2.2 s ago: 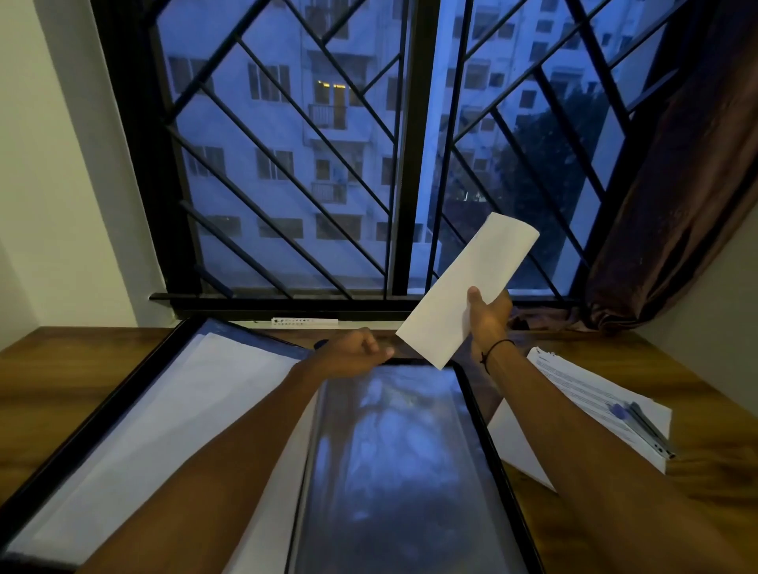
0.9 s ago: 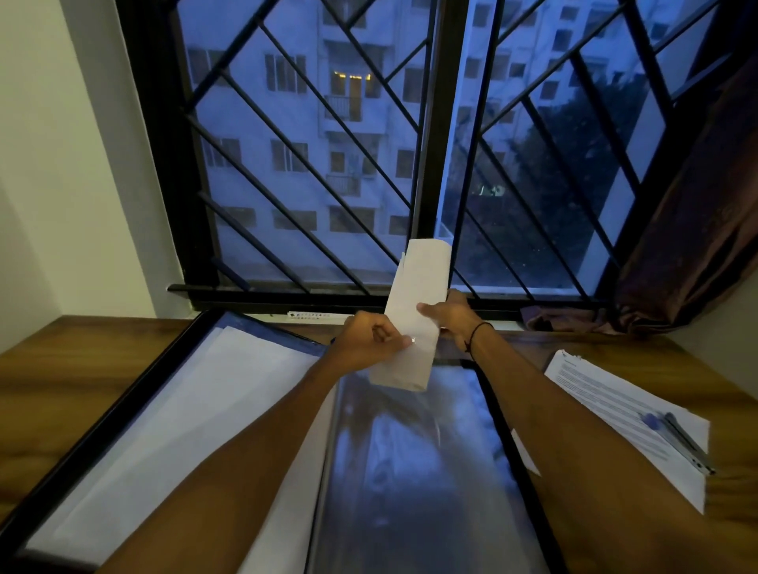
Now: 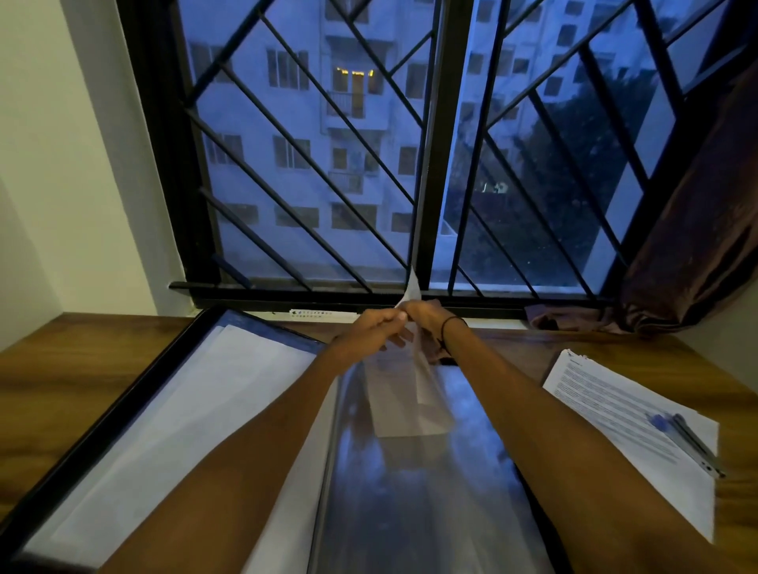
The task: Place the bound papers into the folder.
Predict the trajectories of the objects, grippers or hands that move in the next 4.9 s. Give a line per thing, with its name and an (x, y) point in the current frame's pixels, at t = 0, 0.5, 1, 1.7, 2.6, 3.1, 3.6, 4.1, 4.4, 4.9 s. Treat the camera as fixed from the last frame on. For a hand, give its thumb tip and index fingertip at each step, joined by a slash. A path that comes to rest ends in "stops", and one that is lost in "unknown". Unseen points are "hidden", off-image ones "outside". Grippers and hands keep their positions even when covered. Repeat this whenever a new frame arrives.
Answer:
bound printed papers: (406, 373) (408, 370) (414, 379) (410, 437) (414, 473) (392, 437) (228, 461) (247, 464) (208, 430) (208, 430)
left hand: (403, 316)/(413, 323) (414, 348)/(417, 339) (394, 334)/(395, 334) (389, 324)/(389, 341) (397, 341)/(394, 342) (360, 307)/(360, 340) (219, 381)/(226, 348) (295, 363)/(289, 331) (382, 370)/(378, 368) (512, 385)/(502, 389)
right hand: (399, 306)/(420, 312) (419, 333)/(420, 322) (434, 327)/(458, 308) (436, 339)/(441, 345) (441, 354)/(439, 367) (445, 321)/(386, 369) (286, 413)/(279, 398) (325, 387)/(326, 386) (397, 377)/(395, 380) (541, 386)/(536, 366)

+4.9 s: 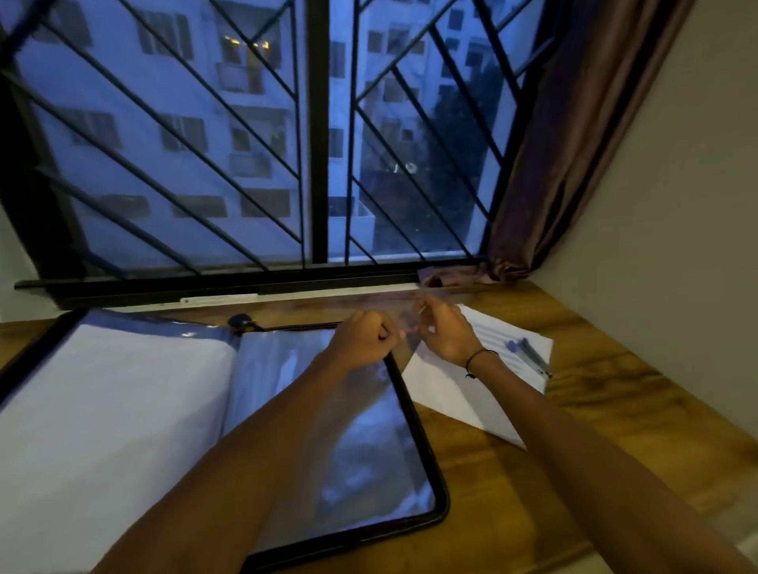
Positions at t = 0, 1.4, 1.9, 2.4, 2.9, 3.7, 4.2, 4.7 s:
bound printed papers: (486, 367) (426, 278) (333, 287) (312, 299) (365, 288) (341, 251) (323, 290) (340, 277)
left hand: (398, 335)/(390, 340) (370, 267)/(369, 268) (300, 248)/(322, 262) (293, 279)/(298, 277) (315, 369)/(293, 354) (298, 323)/(300, 322) (297, 306)/(293, 306) (301, 307)/(295, 309)
right hand: (421, 331)/(416, 315) (456, 288)/(455, 287) (347, 283)/(348, 269) (307, 288)/(311, 276) (361, 277)/(372, 276) (334, 252)/(350, 250) (319, 283)/(328, 271) (339, 268)/(361, 261)

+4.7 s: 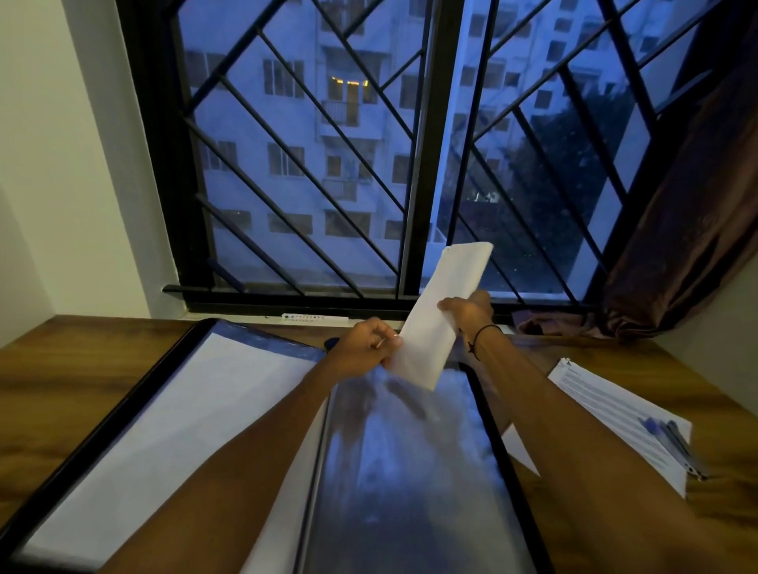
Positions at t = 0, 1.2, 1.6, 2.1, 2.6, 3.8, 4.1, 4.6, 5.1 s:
bound printed papers: (438, 315) (442, 297) (420, 328) (413, 367) (415, 377) (401, 391) (402, 409) (401, 455) (403, 481)
left hand: (397, 342)/(389, 342) (409, 375)/(407, 371) (404, 347)/(393, 345) (384, 329)/(384, 320) (395, 336)/(387, 302) (407, 357)/(406, 334) (397, 356)/(394, 334) (392, 356)/(393, 338) (381, 354)/(385, 340)
right hand: (437, 306)/(459, 299) (438, 294)/(460, 292) (421, 320)/(429, 310) (389, 313)/(417, 322) (383, 321)/(408, 326) (428, 353)/(436, 313) (426, 341)/(422, 335) (423, 355)/(420, 363) (430, 370)/(434, 366)

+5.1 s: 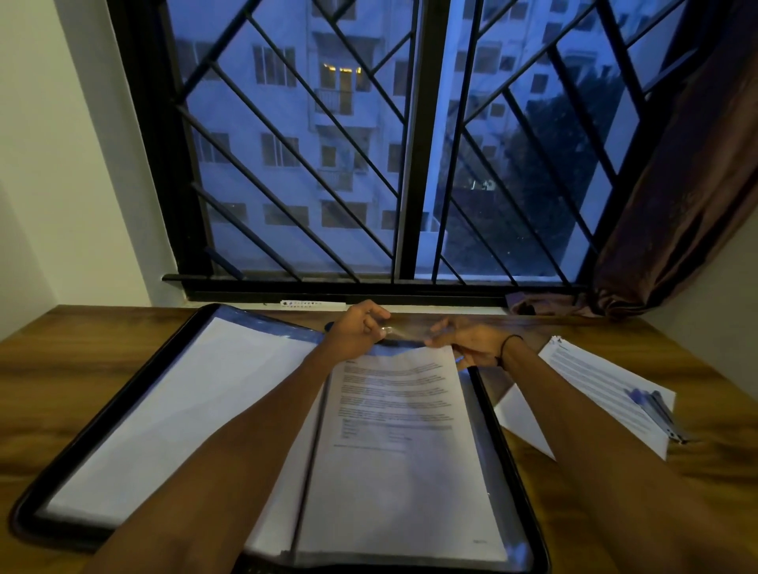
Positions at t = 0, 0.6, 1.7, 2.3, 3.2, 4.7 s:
bound printed papers: (399, 447) (363, 480) (230, 460) (181, 429) stops
bound printed papers: (598, 393) (598, 393) (598, 393) (598, 393) (581, 405) (410, 290)
left hand: (378, 334)/(382, 321) (340, 301)/(348, 344) (278, 352)/(271, 327) (418, 379)/(426, 370) (549, 386)/(538, 381) (375, 302)/(373, 286)
right hand: (425, 348)/(429, 345) (438, 312)/(376, 369) (279, 415)/(289, 375) (434, 381)/(428, 371) (592, 408)/(606, 400) (421, 310)/(420, 294)

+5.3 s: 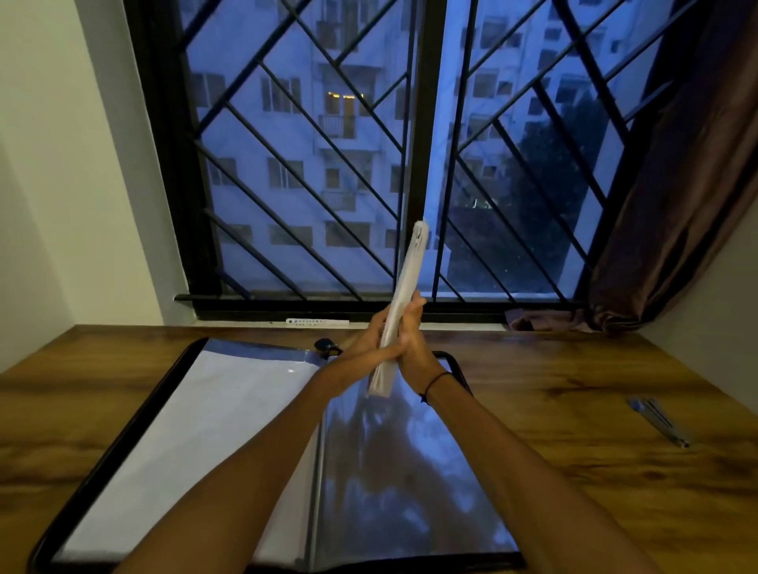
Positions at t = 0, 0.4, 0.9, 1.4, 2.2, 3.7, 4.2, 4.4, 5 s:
bound printed papers: (400, 308) (375, 320) (374, 317) (465, 303) (471, 303) (393, 321) (395, 364) (386, 365) (393, 372)
left hand: (411, 338)/(399, 308) (374, 333)/(373, 327) (362, 314)/(370, 316) (391, 401)/(377, 369) (395, 389)/(374, 377) (365, 313)/(364, 313) (374, 326)/(383, 325) (389, 335)/(397, 335) (407, 343)/(404, 340)
right hand: (410, 295)/(405, 293) (389, 324)/(398, 310) (383, 314)/(376, 306) (456, 308)/(464, 303) (462, 306)/(471, 300) (396, 317)/(390, 312) (372, 291)/(392, 317) (390, 317)/(397, 315) (417, 347)/(417, 345)

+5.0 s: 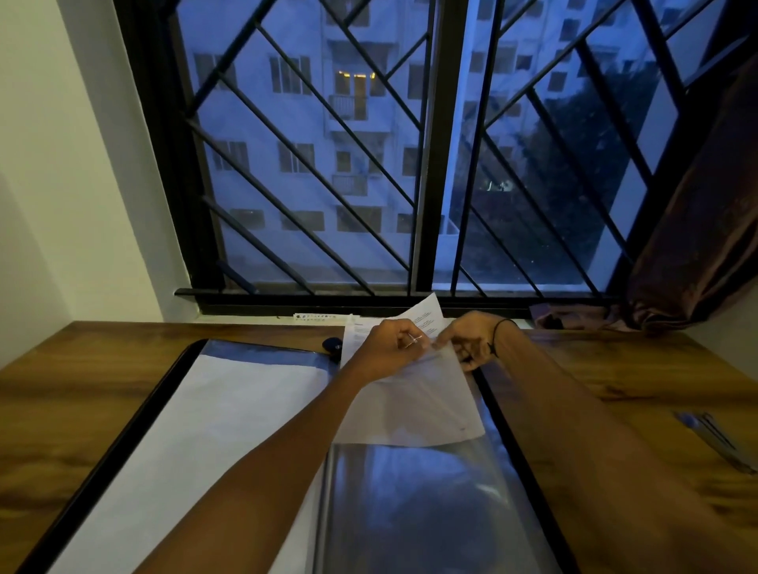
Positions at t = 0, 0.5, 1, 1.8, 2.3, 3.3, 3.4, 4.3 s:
bound printed papers: (195, 450) (195, 450) (195, 450) (195, 450) (195, 450) (245, 436) (261, 430) hidden
bound printed papers: (409, 379) (406, 386) (407, 405) (410, 476) (409, 483) (426, 557) stops
black zip folder with clear sleeves: (327, 467) (327, 467) (327, 467) (327, 467) (327, 467) (321, 480) (324, 478) (398, 457)
left hand: (425, 347)/(422, 342) (380, 341)/(377, 335) (365, 333)/(358, 319) (375, 366)/(378, 367) (334, 364)/(329, 349) (200, 343)/(232, 309) (233, 324)/(257, 304) (507, 397)/(510, 335)
right hand: (436, 350)/(435, 347) (437, 343)/(442, 299) (430, 339)/(428, 325) (423, 376)/(429, 377) (434, 380)/(432, 359) (411, 395)/(417, 384) (409, 402)/(415, 383) (500, 383)/(490, 391)

